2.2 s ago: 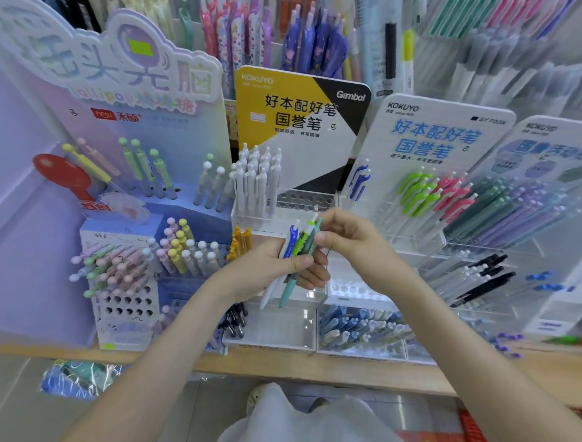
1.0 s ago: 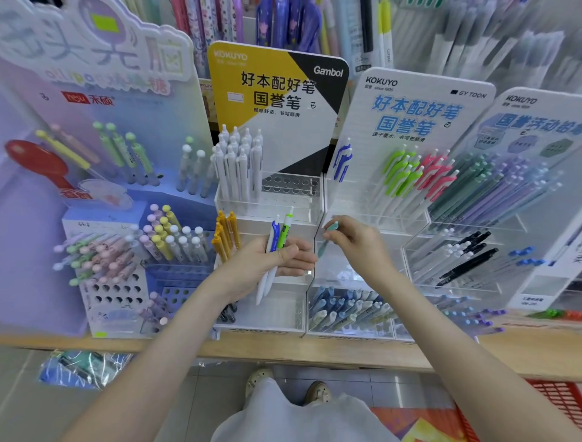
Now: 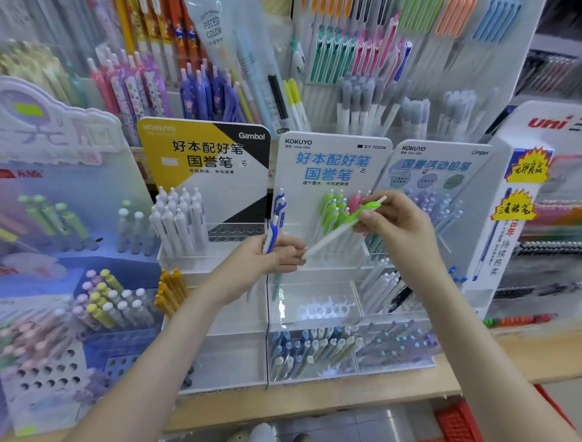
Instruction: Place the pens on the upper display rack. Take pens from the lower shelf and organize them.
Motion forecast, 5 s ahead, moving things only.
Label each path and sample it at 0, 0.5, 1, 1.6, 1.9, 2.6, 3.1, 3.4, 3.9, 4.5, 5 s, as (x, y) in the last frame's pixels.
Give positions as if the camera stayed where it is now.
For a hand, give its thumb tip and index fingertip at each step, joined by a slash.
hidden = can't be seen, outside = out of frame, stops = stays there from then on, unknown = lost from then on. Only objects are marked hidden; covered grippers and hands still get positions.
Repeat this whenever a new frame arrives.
white pen with green clip: (344, 227) (320, 201) (315, 213) (313, 215) (313, 215) hidden hidden hidden hidden hidden hidden
white pen with blue clip: (265, 253) (241, 238) (245, 239) (248, 247) (249, 249) (300, 213) (281, 227) (276, 230) (280, 233) hidden hidden
left hand: (296, 249)/(304, 246) (272, 223)/(284, 221) (275, 226)/(287, 224) (278, 235)/(291, 231) (279, 237)/(290, 235) (285, 260)/(278, 234) (278, 262)/(269, 244) (278, 263)/(268, 244) (284, 288)/(285, 268) outside (445, 440)/(433, 422)
right hand: (361, 215)/(364, 206) (322, 198)/(323, 189) (322, 201)/(315, 195) (322, 196)/(317, 195) (321, 199)/(318, 187) (307, 203)/(308, 202) (281, 223)/(287, 224) (275, 228)/(283, 228) (313, 275)/(314, 255) outside (461, 440)/(456, 422)

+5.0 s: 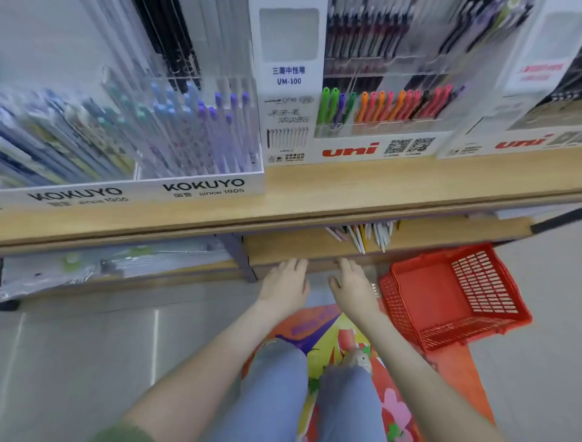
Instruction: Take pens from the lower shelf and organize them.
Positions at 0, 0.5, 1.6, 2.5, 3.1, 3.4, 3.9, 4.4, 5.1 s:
bunch of pink and white pens: hidden (324, 226) (311, 237) (299, 235) (286, 240) (287, 242) (290, 245) (285, 245) (289, 242)
white pen with blue clip: hidden hidden hidden hidden hidden hidden (321, 255) (321, 255) (316, 240)
white pen with blue clip: hidden hidden hidden hidden (311, 223) (311, 223) (311, 223) (300, 221) (300, 238)
white pen with black label: hidden hidden hidden hidden (308, 238) (308, 238) (308, 238) (298, 231) (299, 244)
yellow pen: hidden hidden hidden (330, 213) (303, 222) (306, 226) (286, 237) (286, 241) (291, 237)
black pen: hidden hidden hidden (304, 228) (292, 234) (293, 236) (288, 230) (281, 232) hidden
purple pen: hidden hidden hidden (314, 226) (314, 226) (305, 232) (297, 249) (293, 249) (297, 247)
teal pen: hidden hidden (327, 224) (302, 230) (290, 237) (292, 238) hidden hidden hidden
left hand: (307, 274)/(303, 260) (318, 245)/(312, 230) (314, 234)/(314, 230) (308, 230)/(308, 225) (295, 234)/(291, 229) (296, 236)/(294, 234) (302, 232)/(301, 232) (297, 235)/(293, 234) (301, 230)/(300, 228)
right hand: (334, 277)/(337, 261) (337, 240)/(339, 229) (339, 227)/(344, 215) (311, 232)/(309, 233) (316, 224)/(311, 214) (316, 228)/(313, 218) (301, 243)/(293, 237) (305, 225)/(304, 212) (315, 223)/(317, 210)

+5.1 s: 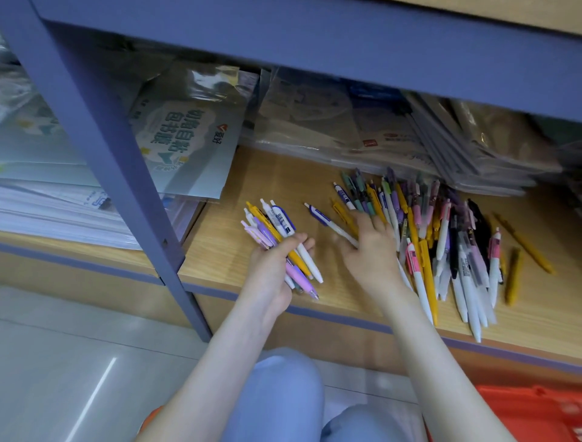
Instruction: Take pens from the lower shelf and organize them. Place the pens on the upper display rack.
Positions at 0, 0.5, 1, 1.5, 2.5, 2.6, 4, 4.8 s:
bunch of pink and white pens: (273, 253) (276, 266) (271, 313) hidden hidden hidden hidden hidden
yellow pen: (346, 219) (324, 246) (326, 303) hidden hidden hidden hidden hidden
white pen with blue clip: (332, 225) (310, 241) (310, 206) hidden hidden hidden hidden hidden
white pen with blue clip: (297, 242) (302, 257) hidden hidden hidden hidden hidden hidden
white pen with black label: (286, 237) (289, 249) (300, 262) hidden hidden hidden hidden hidden
yellow pen: (279, 241) (284, 254) (282, 285) hidden hidden hidden hidden hidden
purple pen: (286, 260) (289, 276) (287, 310) hidden hidden hidden hidden hidden
left hand: (303, 237)/(303, 236) (304, 259)/(303, 254) (319, 304)/(317, 300) unknown
right hand: (335, 234)/(344, 215) (326, 262)/(336, 251) (324, 322)/(337, 328) unknown

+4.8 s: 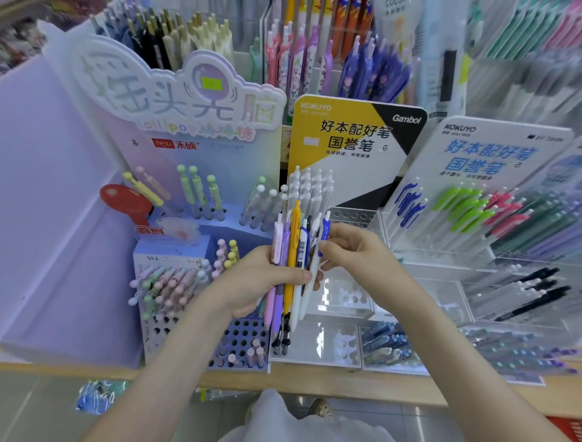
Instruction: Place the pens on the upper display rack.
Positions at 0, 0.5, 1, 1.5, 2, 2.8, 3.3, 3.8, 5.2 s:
bunch of pink and white pens: (274, 269) (314, 257) (352, 234) (365, 221) (362, 232) (352, 233) (345, 235) (342, 234) (285, 242)
white pen with blue clip: (316, 262) (462, 211) (428, 205) (407, 206) hidden hidden hidden hidden hidden
white pen with blue clip: hidden (349, 247) (386, 220) (400, 205) (411, 227) (425, 213) (435, 201) (435, 201) hidden
white pen with black label: (300, 272) (344, 254) (381, 225) (393, 214) (393, 211) (377, 206) (371, 209) (369, 210) (397, 198)
yellow pen: (292, 257) (332, 245) (367, 217) (381, 207) (379, 218) (364, 214) (358, 216) (356, 218) (302, 227)
black pen: hidden (343, 224) (374, 198) (387, 187) (389, 199) (371, 199) (364, 201) (363, 203) (312, 210)
purple pen: (281, 278) (321, 264) (361, 240) (374, 228) (370, 240) (361, 238) (355, 239) (351, 240) (295, 245)
teal pen: hidden hidden (351, 259) (354, 261) (357, 262) (364, 184) (359, 185) hidden hidden
left hand: (308, 277)/(315, 262) (354, 264)/(353, 258) (390, 235)/(392, 230) (408, 221)/(400, 216) (401, 234)/(403, 223) (381, 230)/(391, 221) (376, 232)/(383, 223) (376, 234)/(381, 225) (335, 248)/(320, 238)
right hand: (317, 243)/(306, 237) (464, 203)/(469, 204) (437, 200)/(438, 204) (422, 205)/(415, 207) (422, 201)/(423, 212) (439, 206)/(427, 196) (457, 196)/(444, 191) (458, 200)/(442, 193) (408, 188)/(404, 188)

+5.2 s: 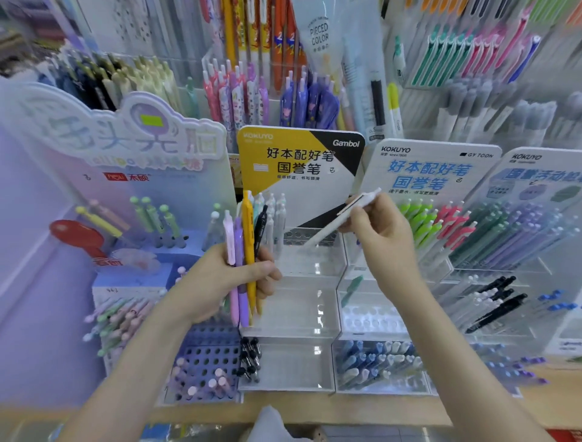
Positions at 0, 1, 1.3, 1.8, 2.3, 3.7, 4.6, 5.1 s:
bunch of pink and white pens: (232, 269) (211, 281) (226, 287) (185, 290) (180, 300) (189, 318) (192, 328) (231, 323)
white pen with black label: (342, 219) (275, 235) hidden hidden hidden hidden hidden hidden
yellow pen: (249, 252) (233, 267) (253, 277) (283, 284) (261, 306) hidden hidden hidden
black pen: (259, 235) (254, 257) (253, 263) (209, 289) (206, 298) (286, 328) (261, 353) hidden
purple pen: (242, 272) (219, 290) (232, 300) (195, 301) (193, 308) (201, 319) (205, 323) (242, 325)
teal pen: hidden hidden (244, 252) (194, 262) (188, 281) (200, 298) (204, 308) (246, 304)
left hand: (280, 272)/(270, 262) (241, 277)/(249, 274) (254, 288)/(263, 285) (215, 289)/(226, 284) (211, 301)/(224, 292) (218, 324)/(230, 317) (223, 336)/(233, 331) (258, 340)/(271, 326)
right hand: (353, 208)/(347, 209) (278, 234)/(283, 220) (254, 264)/(249, 262) (278, 281)/(284, 281) (249, 311)/(262, 305) (300, 308)/(296, 308) (266, 347)/(266, 336) (252, 314)/(249, 305)

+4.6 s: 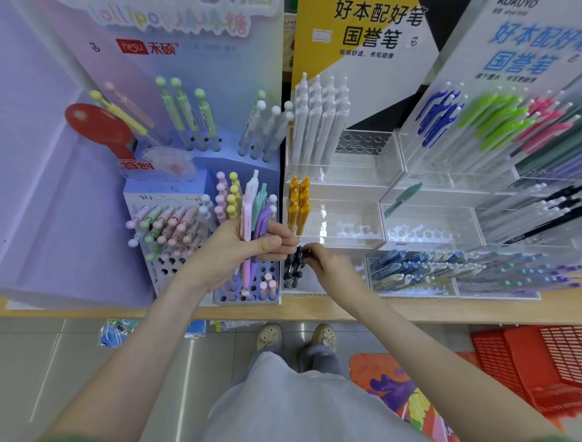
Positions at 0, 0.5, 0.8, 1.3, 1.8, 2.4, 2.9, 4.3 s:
bunch of pink and white pens: (247, 232) (289, 227) (318, 200) (363, 189) (435, 203) (468, 218) (450, 219) (376, 227)
purple pen: (260, 228) (302, 229) (371, 188) (486, 194) (517, 198) (500, 201) (510, 195) hidden
teal pen: (257, 212) (304, 208) (333, 186) (377, 172) (448, 191) (479, 205) (462, 208) (479, 184)
left hand: (279, 241)/(290, 236) (320, 243)/(330, 232) (352, 211)/(363, 203) (386, 199)/(406, 199) (465, 216)/(482, 215) (495, 226)/(522, 221) (477, 230)/(505, 227) (410, 219)/(421, 218)
right hand: (307, 256)/(305, 247) (313, 217)/(309, 209) (388, 173)/(382, 176) (514, 185)/(510, 181) (539, 187)/(529, 189) (535, 203)/(510, 194) (546, 187)/(528, 180) (502, 163)/(505, 159)

